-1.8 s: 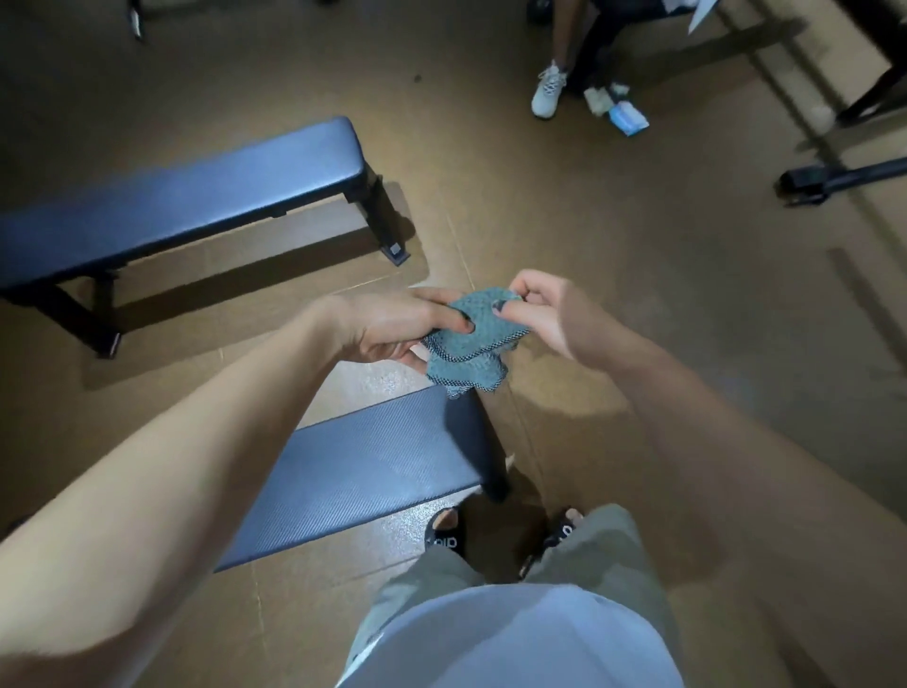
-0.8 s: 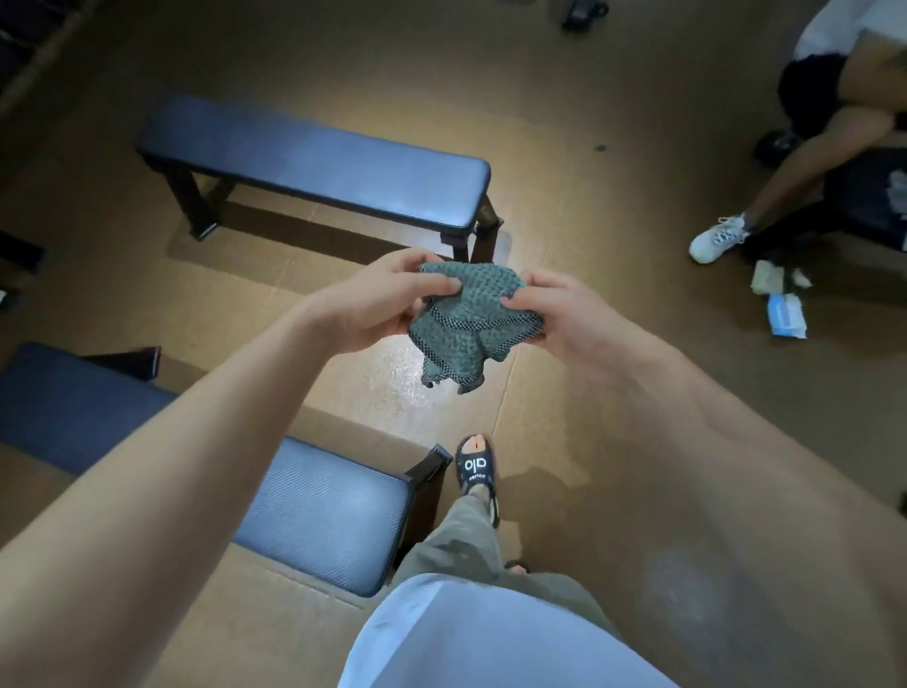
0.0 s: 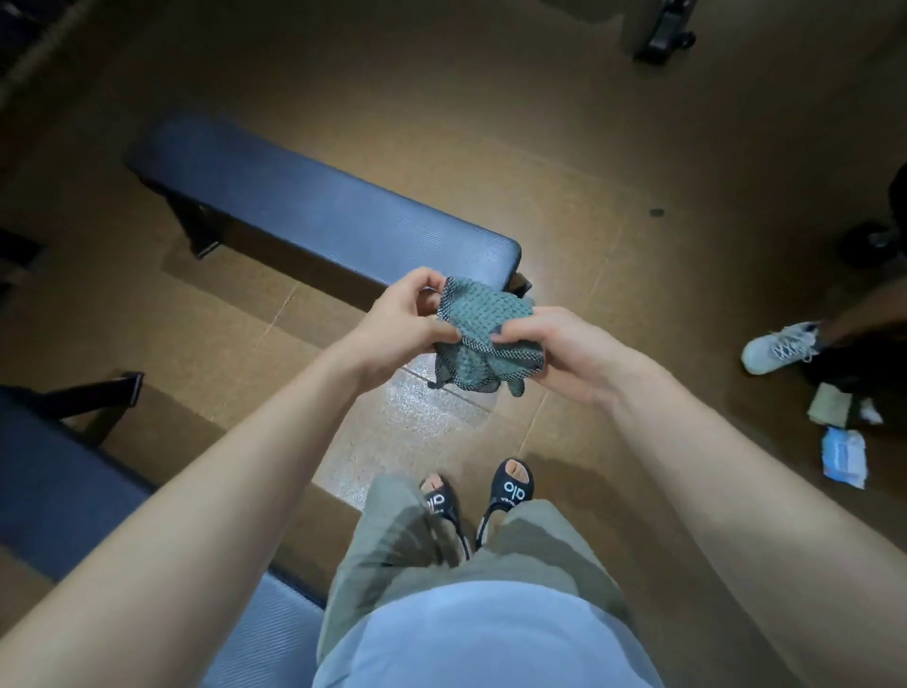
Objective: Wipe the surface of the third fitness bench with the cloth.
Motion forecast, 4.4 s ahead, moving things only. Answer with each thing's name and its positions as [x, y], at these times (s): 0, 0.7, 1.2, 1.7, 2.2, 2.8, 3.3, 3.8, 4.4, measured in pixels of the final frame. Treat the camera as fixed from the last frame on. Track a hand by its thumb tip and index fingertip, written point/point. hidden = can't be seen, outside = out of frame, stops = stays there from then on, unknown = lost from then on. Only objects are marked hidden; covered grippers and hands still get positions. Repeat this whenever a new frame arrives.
teal cleaning cloth: [482, 335] [482, 250] [475, 277] [477, 271] [494, 241] [499, 259] [456, 296] [439, 269] [460, 219]
left hand: [447, 340]/[449, 305] [432, 280]/[434, 267] [430, 269]/[429, 278] [430, 268]/[429, 278] [430, 269]/[429, 278] [426, 265]/[426, 278] [397, 249]/[393, 261] stops
right hand: [499, 346]/[477, 329] [486, 277]/[481, 259] [451, 295]/[454, 274] [461, 289]/[455, 270] [481, 247]/[477, 231] [483, 269]/[491, 251] [430, 306]/[442, 288] [418, 282]/[425, 262] [449, 221]/[452, 212]

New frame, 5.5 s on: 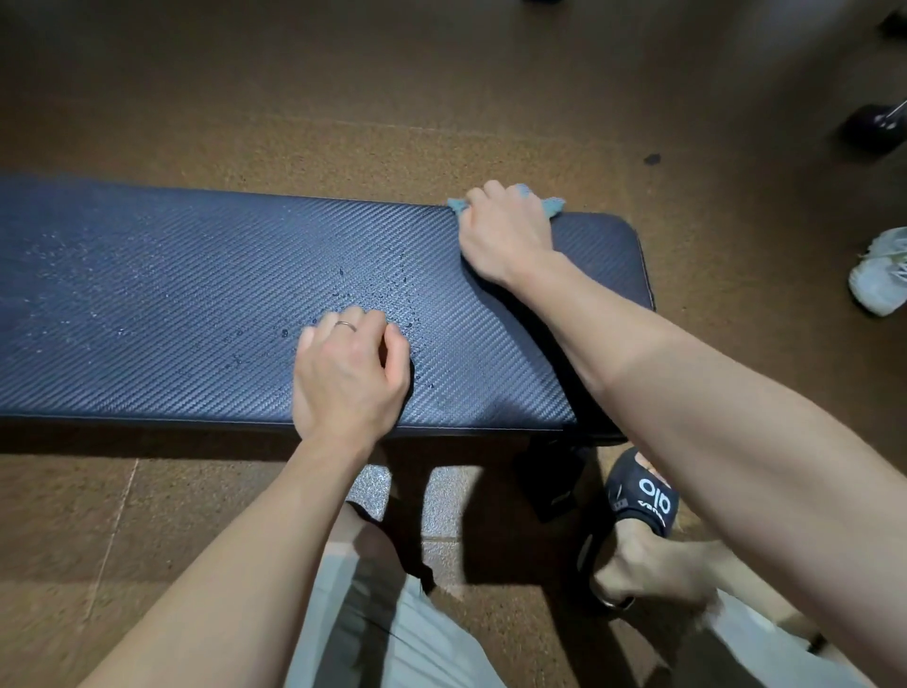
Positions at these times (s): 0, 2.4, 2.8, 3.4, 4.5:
teal cleaning cloth: [510, 201] hidden hidden [482, 416] [397, 304]
left hand: [382, 323]/[373, 351] [375, 323]/[372, 357] [368, 322]/[368, 355] [297, 309]/[277, 329] [286, 323]/[281, 332]

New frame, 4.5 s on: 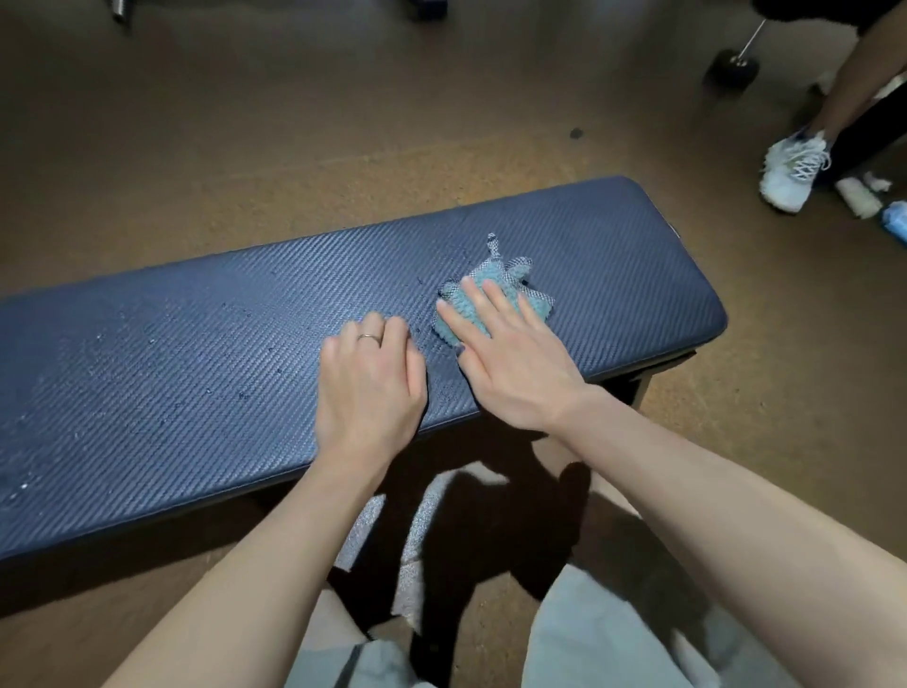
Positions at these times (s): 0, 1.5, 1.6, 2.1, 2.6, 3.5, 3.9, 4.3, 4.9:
teal cleaning cloth: [492, 294] [402, 212] [418, 209] [495, 193] [395, 216] [461, 369] [532, 347] [384, 386] [426, 371]
left hand: [401, 340]/[393, 351] [391, 341]/[385, 354] [389, 342]/[383, 353] [389, 340]/[383, 354] [387, 343]/[383, 356] [310, 372]/[309, 388] [318, 372]/[314, 387] [310, 377]/[306, 391] [234, 379]/[224, 394]
right hand: [466, 345]/[448, 296] [386, 222]/[384, 225] [402, 220]/[402, 225] [465, 209]/[468, 212] [414, 211]/[407, 212] [458, 418]/[420, 388] [568, 383]/[503, 373] [423, 424]/[364, 439] [443, 429]/[392, 400]

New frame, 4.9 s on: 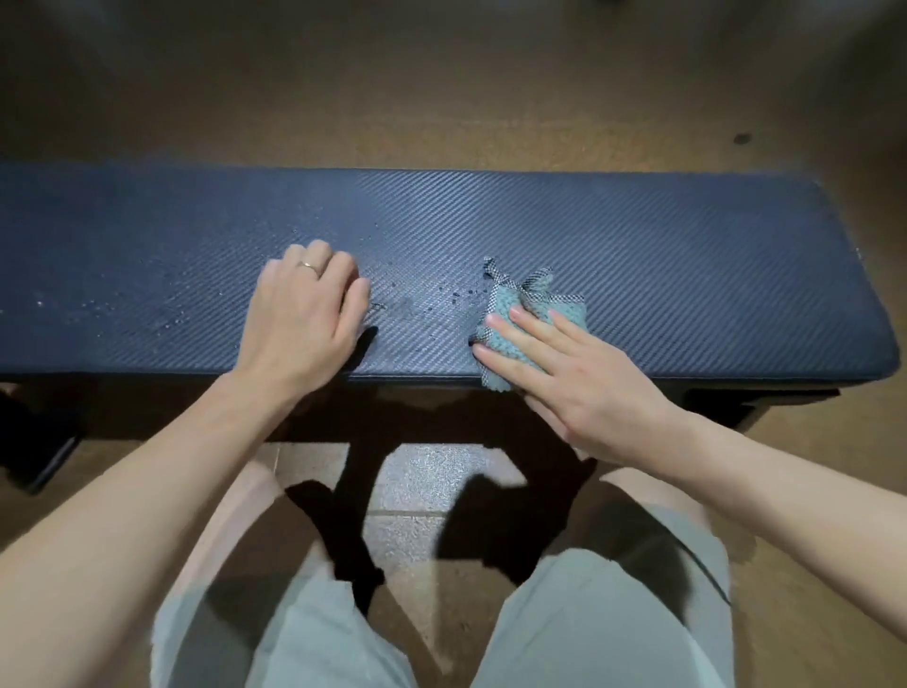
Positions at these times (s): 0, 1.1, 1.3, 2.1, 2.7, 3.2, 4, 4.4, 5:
teal cleaning cloth: [527, 321] [421, 294] [412, 245] [497, 163] [376, 160] [483, 170] [358, 324] [481, 342] [404, 344]
left hand: [354, 275]/[340, 288] [312, 274]/[307, 281] [315, 276]/[309, 281] [313, 278]/[305, 287] [310, 276]/[306, 286] [308, 273]/[303, 285] [284, 264]/[295, 282] [270, 258]/[283, 283] [259, 260]/[273, 287]
right hand: [527, 382]/[487, 340] [377, 350]/[387, 293] [368, 288]/[375, 238] [474, 166]/[485, 178] [352, 167]/[362, 171] [441, 206]/[455, 177] [375, 381]/[316, 348] [520, 387]/[468, 372] [455, 387]/[405, 382]

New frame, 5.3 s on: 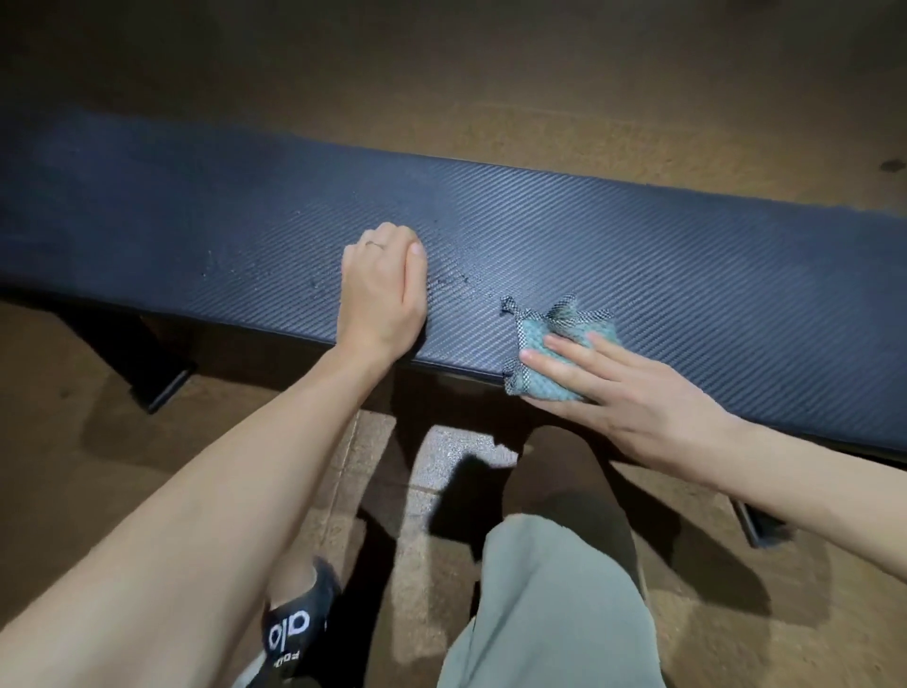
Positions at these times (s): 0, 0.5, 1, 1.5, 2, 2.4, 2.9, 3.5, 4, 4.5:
teal cleaning cloth: [558, 348] [385, 298] [427, 150] [415, 282] [475, 147] [453, 259] [375, 142] [388, 142] [532, 149] [445, 291]
left hand: [409, 242]/[415, 266] [274, 227]/[285, 252] [278, 231]/[290, 257] [286, 233]/[294, 262] [299, 233]/[307, 261] [302, 232]/[305, 256] [268, 213]/[263, 233] stops
right hand: [586, 393]/[527, 385] [390, 359]/[349, 326] [407, 186]/[394, 152] [388, 350]/[381, 300] [440, 166]/[456, 134] [401, 280]/[437, 243] [363, 140]/[380, 156] [345, 143]/[368, 151] [498, 169]/[522, 156] [394, 330]/[429, 290]

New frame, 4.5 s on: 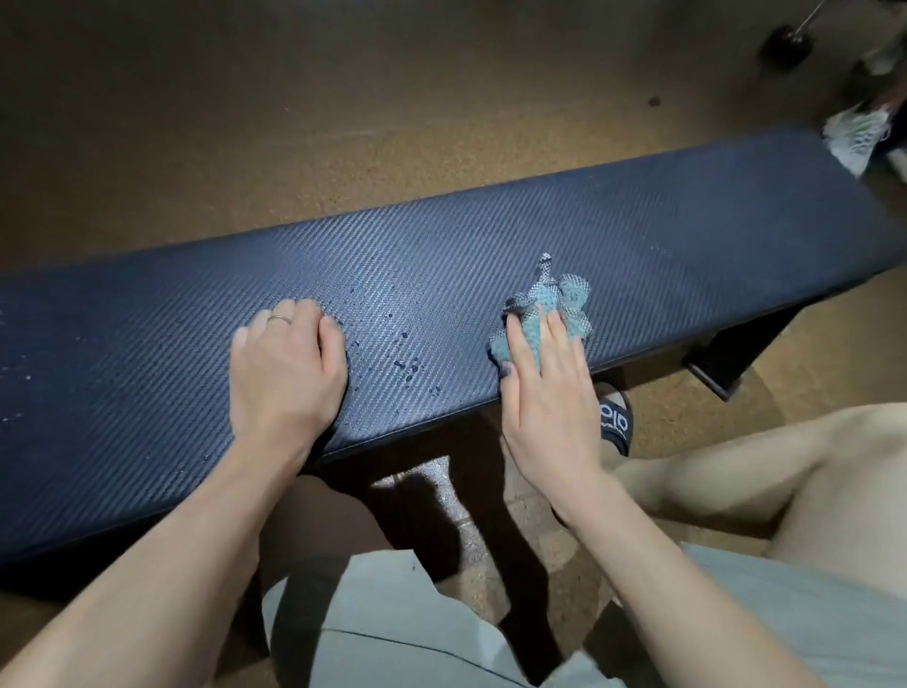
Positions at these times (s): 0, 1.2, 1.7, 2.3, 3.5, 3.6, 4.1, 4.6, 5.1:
teal cleaning cloth: [544, 314] [407, 379] [520, 333] [408, 327] [312, 225] [310, 216] [311, 357] [296, 411] [252, 420]
left hand: [314, 319]/[309, 345] [313, 316]/[314, 351] [317, 312]/[316, 345] [274, 380]/[259, 369] [250, 385]/[249, 371] [247, 385]/[248, 373] [134, 392]/[128, 384] [131, 399]/[128, 386] [128, 397]/[127, 386]
right hand: [513, 370]/[519, 321] [398, 436]/[376, 392] [510, 383]/[494, 346] [375, 387]/[366, 333] [274, 267]/[272, 225] [267, 247]/[268, 208] [281, 440]/[269, 379] [357, 454]/[253, 452] [302, 455]/[224, 471]

